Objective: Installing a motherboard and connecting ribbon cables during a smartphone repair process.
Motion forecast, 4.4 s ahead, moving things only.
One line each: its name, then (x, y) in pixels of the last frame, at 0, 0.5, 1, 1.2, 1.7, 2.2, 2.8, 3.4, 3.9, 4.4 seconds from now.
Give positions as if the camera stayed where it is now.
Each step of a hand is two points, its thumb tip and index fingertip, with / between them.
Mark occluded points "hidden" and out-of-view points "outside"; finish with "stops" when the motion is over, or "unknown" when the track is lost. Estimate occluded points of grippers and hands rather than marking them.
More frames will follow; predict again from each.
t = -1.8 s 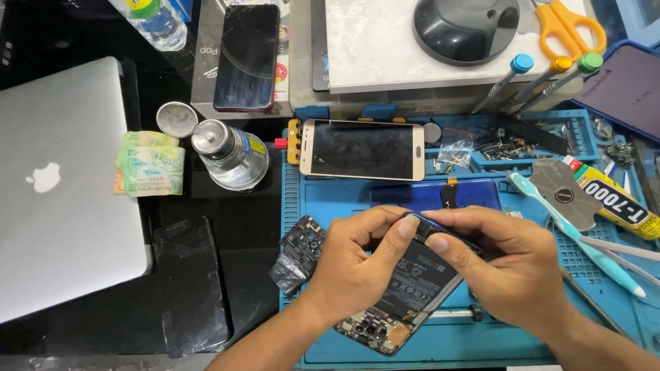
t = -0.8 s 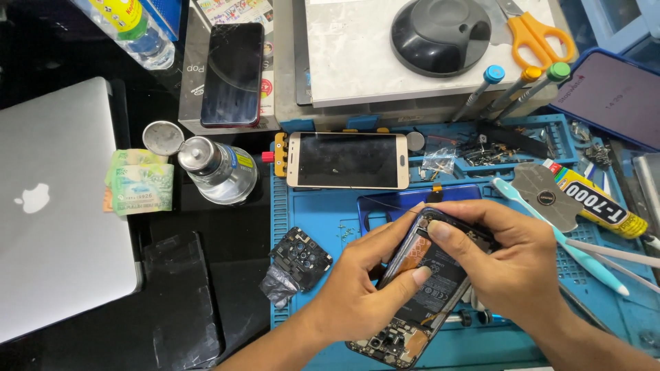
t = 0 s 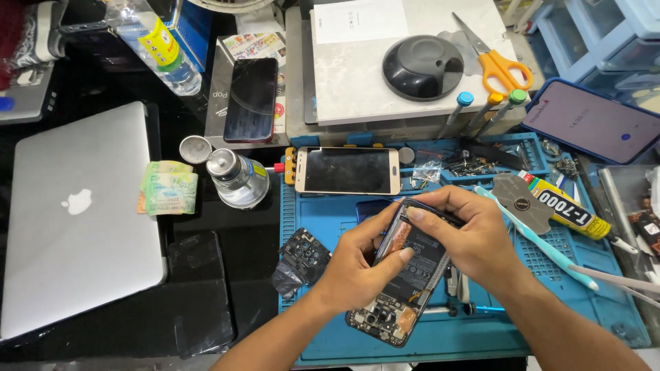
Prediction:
opened smartphone with exposed battery: (405, 273) (402, 268) (396, 261) (399, 262) (406, 276) (401, 278) (406, 284) (394, 286) (404, 286) (407, 280)
small black circuit board: (416, 212) (408, 206) hidden hidden hidden (396, 220) (400, 222) (398, 230) (398, 221) (408, 220)
left hand: (408, 250)/(404, 199) (401, 247)/(396, 193) (387, 219)/(391, 188) (384, 194)/(392, 179) (398, 203)/(403, 192) (385, 211)/(389, 205) (396, 239)/(396, 203) (390, 227)/(397, 218) (380, 218)/(393, 204) (391, 230)/(393, 195)
right hand: (413, 214)/(409, 207) (407, 203)/(407, 187) (397, 195)/(397, 188) (397, 194)/(395, 187) (400, 200)/(393, 198) (412, 214)/(396, 204) (420, 220)/(407, 210) (411, 234)/(401, 220) (410, 221)/(404, 208) (429, 217)/(412, 208)

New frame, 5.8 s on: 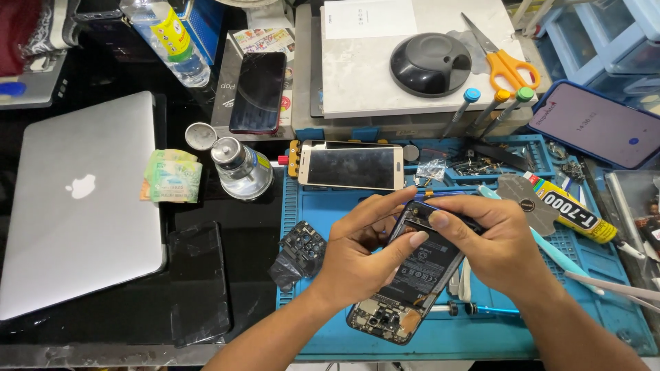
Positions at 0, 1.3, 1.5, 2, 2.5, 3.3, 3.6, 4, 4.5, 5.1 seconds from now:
opened smartphone with exposed battery: (410, 273) (390, 279) (390, 280) (391, 275) (395, 274) stops
small black circuit board: (420, 215) (404, 210) (403, 210) (406, 206) (415, 213) (412, 210) (410, 209) (410, 211) (413, 211) (420, 209)
left hand: (418, 236)/(414, 191) (400, 219)/(399, 191) (402, 219)/(400, 190) (399, 210)/(401, 189) (403, 217)/(409, 191) (408, 224)/(406, 186) (404, 217)/(403, 188) stops
right hand: (438, 218)/(427, 205) (434, 236)/(426, 219) (435, 237)/(428, 219) (435, 233)/(426, 216) (433, 230)/(418, 203) (427, 223)/(427, 211) (425, 230)/(428, 217) (425, 235)/(428, 219) (428, 236)/(434, 222) (430, 227)/(443, 223)

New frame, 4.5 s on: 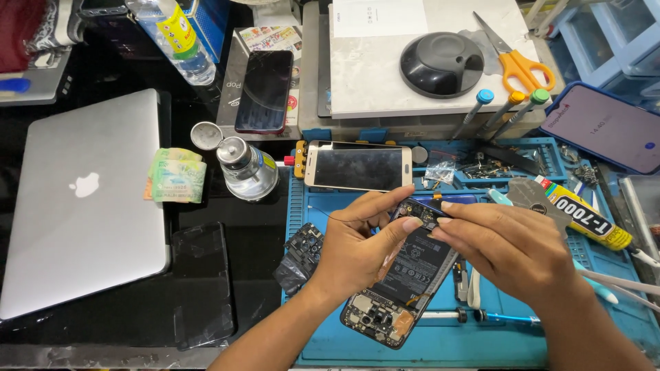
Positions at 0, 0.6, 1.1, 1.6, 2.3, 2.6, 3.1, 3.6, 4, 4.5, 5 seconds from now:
opened smartphone with exposed battery: (402, 273) (406, 276) (405, 275) (404, 275) (408, 270) (407, 271) (409, 274) (406, 277) (403, 273) (393, 257) (375, 241)
small black circuit board: (423, 214) (431, 213) (447, 195) (448, 196) (440, 196) (439, 196) (442, 198) (443, 196) (430, 209) (429, 200) (413, 349)
left hand: (412, 223)/(411, 187) (413, 223)/(412, 187) (411, 218)/(409, 186) (410, 217)/(410, 187) (419, 226)/(423, 197) (419, 226)/(422, 196) (420, 228)/(424, 199) (412, 217)/(416, 195) (402, 210)/(406, 188) (391, 202)/(391, 181) (366, 181)/(365, 165)
right hand: (438, 240)/(445, 226) (441, 232)/(454, 228) (471, 203)/(476, 202) (470, 205)/(471, 204) (462, 206)/(462, 203) (461, 207)/(458, 192) (465, 203)/(455, 191) (462, 213)/(462, 200) (451, 220)/(452, 207) (446, 211)/(452, 205) (421, 342)/(413, 340)

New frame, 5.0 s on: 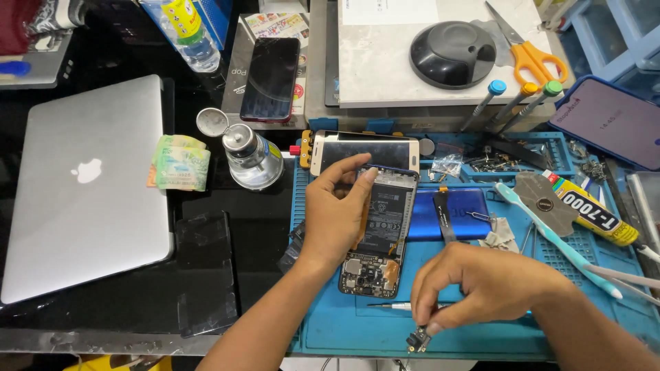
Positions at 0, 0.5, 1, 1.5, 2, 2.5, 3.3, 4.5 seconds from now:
opened smartphone with exposed battery: (381, 232) (400, 236) (408, 241) stops
small black circuit board: (419, 339) (432, 197) (414, 190) stops
left hand: (373, 172)/(372, 156) (391, 186)/(394, 160) (416, 202)/(411, 170) (415, 201)/(408, 172) stops
right hand: (427, 333)/(419, 331) (445, 211)/(453, 199) (431, 205)/(430, 197) (431, 200)/(440, 189) (433, 201)/(442, 187) (432, 201)/(438, 188) (429, 201)/(438, 188) (436, 203)/(441, 191)

